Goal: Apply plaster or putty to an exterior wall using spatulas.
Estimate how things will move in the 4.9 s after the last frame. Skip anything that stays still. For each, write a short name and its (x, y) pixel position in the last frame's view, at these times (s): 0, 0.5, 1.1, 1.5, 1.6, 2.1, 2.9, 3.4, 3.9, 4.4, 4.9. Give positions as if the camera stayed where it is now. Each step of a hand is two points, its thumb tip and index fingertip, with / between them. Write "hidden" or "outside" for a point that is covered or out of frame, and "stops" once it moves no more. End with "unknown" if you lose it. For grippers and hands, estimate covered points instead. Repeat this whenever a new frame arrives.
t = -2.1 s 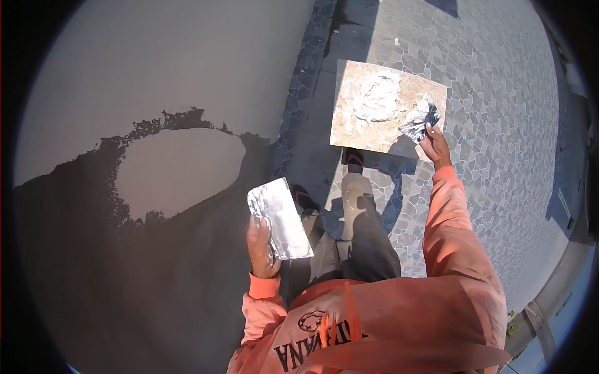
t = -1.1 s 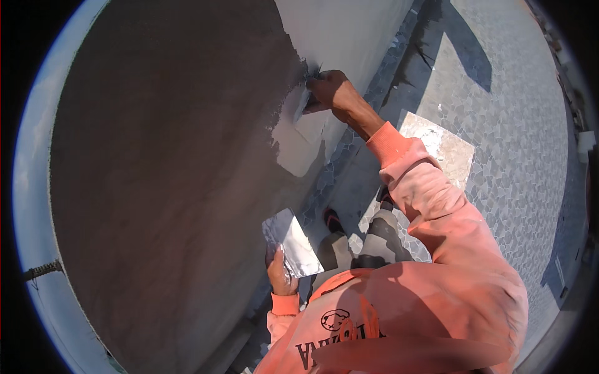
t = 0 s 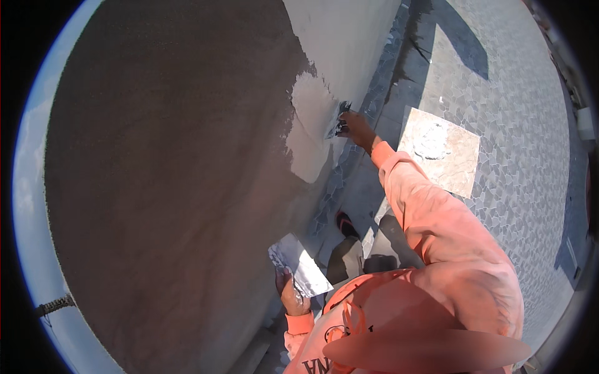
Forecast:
square steel putty scraper with dark grip: (337, 121) (324, 89) (260, 29) (347, 155) (340, 158) (318, 143) (130, 90) (389, 249) (332, 310) (437, 160) (395, 197)
steel putty scraper with rounded corners: (299, 266) (303, 255) (308, 246) (297, 255) (292, 261) (294, 270) (310, 247) (300, 244) (332, 189) (301, 221) (395, 216)
left hand: (289, 272)/(287, 259) (288, 258)/(285, 242) (292, 251)/(301, 236) (283, 261)/(291, 250) (278, 267)/(287, 255) (279, 276)/(286, 263) (292, 249)/(300, 235) (276, 252)/(291, 232) (296, 271)/(316, 234) (259, 236)/(266, 193) (351, 240)/(364, 249)
right hand: (335, 134)/(337, 122) (333, 81)/(326, 83) (317, 26)/(312, 47) (350, 151)/(350, 151) (340, 161)/(343, 157) (318, 141)/(317, 140) (95, 31)/(121, 38) (538, 248)/(484, 169) (380, 306)/(343, 334) (446, 184)/(435, 168) (409, 182)/(393, 170)

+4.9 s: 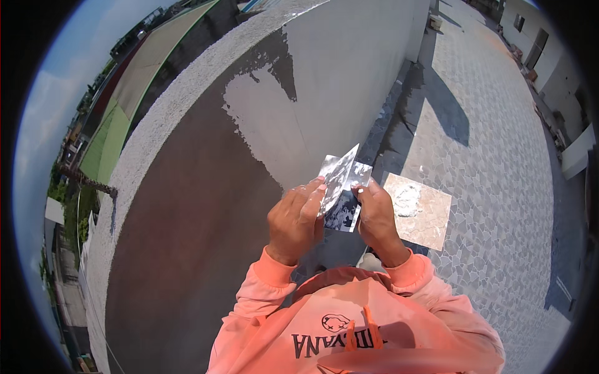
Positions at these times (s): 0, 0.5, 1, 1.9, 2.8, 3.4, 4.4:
square steel putty scraper with dark grip: (347, 194) (320, 165) (306, 34) (329, 45) (332, 119) (280, 97) (320, 174)
steel putty scraper with rounded corners: (337, 181) (283, 180) (279, 214) (275, 235) (272, 240) (275, 245) (291, 173)
left hand: (314, 204)/(318, 190) (274, 212)/(273, 195) (265, 221)/(271, 222) (261, 241)/(263, 233) (254, 240)/(261, 242) (256, 245)/(262, 244) (276, 171)/(291, 160)
right hand: (356, 183)/(346, 178) (339, 147)/(327, 146) (311, 41)/(316, 39) (334, 44)/(338, 40) (334, 122)/(332, 125) (283, 72)/(284, 86) (341, 199)/(314, 189)

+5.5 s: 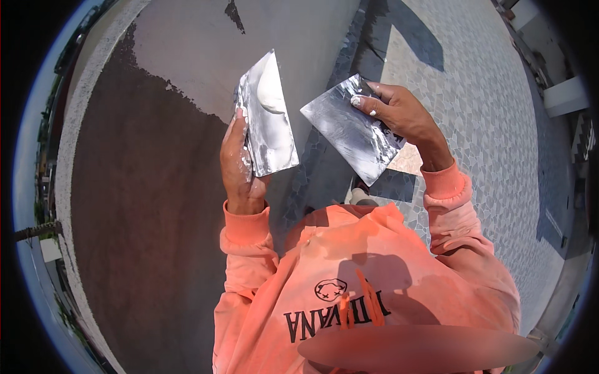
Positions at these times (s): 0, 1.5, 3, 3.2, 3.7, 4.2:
square steel putty scraper with dark grip: (355, 128) (318, 154) (284, 56) (242, 25) (292, 11) (256, 45)
steel putty scraper with rounded corners: (265, 116) (299, 146) (263, 191) (265, 195) (256, 197) (256, 206)
left hand: (238, 114)/(255, 100) (284, 178)/(292, 154) (264, 214)/(259, 194) (267, 218)/(261, 200) (264, 217)/(260, 207) (264, 227)/(261, 221)
right hand: (355, 97)/(352, 104) (326, 143)/(322, 145) (299, 44)/(295, 53) (237, 20)/(250, 23) (303, 2)/(302, 10) (255, 50)/(263, 43)

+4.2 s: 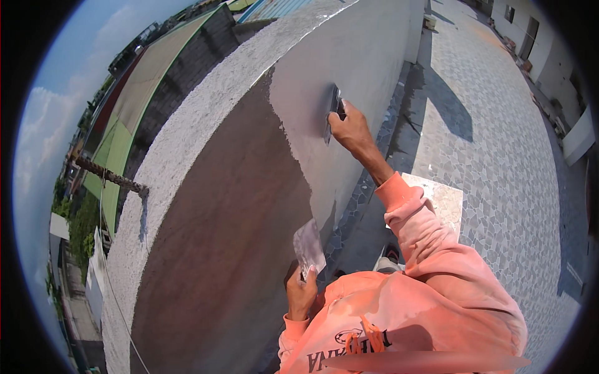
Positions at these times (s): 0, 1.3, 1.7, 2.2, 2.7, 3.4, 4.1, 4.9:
square steel putty scraper with dark grip: (333, 112) (265, 93) (331, 71) (346, 56) (357, 46) (243, 188) (336, 182) (285, 171)
steel putty scraper with rounded corners: (309, 249) (308, 248) (304, 247) (308, 250) (301, 255) (297, 279) (309, 275) (306, 277)
left hand: (313, 268)/(311, 263) (313, 266)/(310, 266) (309, 265)/(307, 264) (310, 262)/(306, 259) (303, 274)/(296, 268) (298, 281)/(291, 267) (310, 291)/(305, 283) (308, 288)/(298, 276)
right hand: (334, 116)/(337, 111) (267, 118)/(277, 97) (334, 79)/(345, 61) (196, 77)/(212, 64) (364, 55)/(367, 49) (267, 221)/(259, 182) (340, 178)/(335, 179) (289, 206)/(295, 177)

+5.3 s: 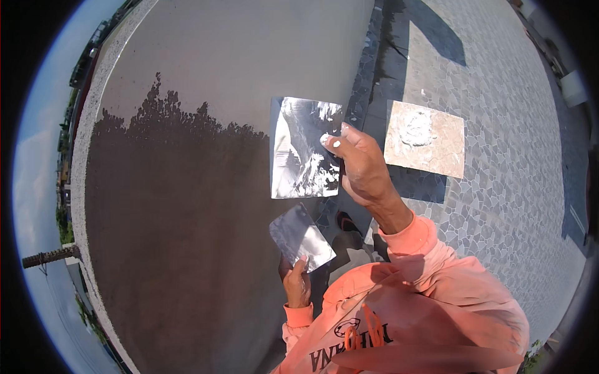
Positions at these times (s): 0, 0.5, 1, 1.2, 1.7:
square steel putty scraper with dark grip: (306, 148) (382, 188) (378, 185) (378, 171) (392, 162)
steel putty scraper with rounded corners: (301, 239) (336, 223) (394, 187) (379, 183) (367, 188)
left hand: (304, 258)/(288, 241) (329, 227)/(323, 212) (385, 190)/(386, 187) (373, 186)/(374, 182) (361, 191)/(362, 184)
right hand: (329, 140)/(312, 126) (393, 184)/(384, 178) (393, 194)/(389, 192) (392, 177)/(388, 176) (396, 171)/(395, 170)

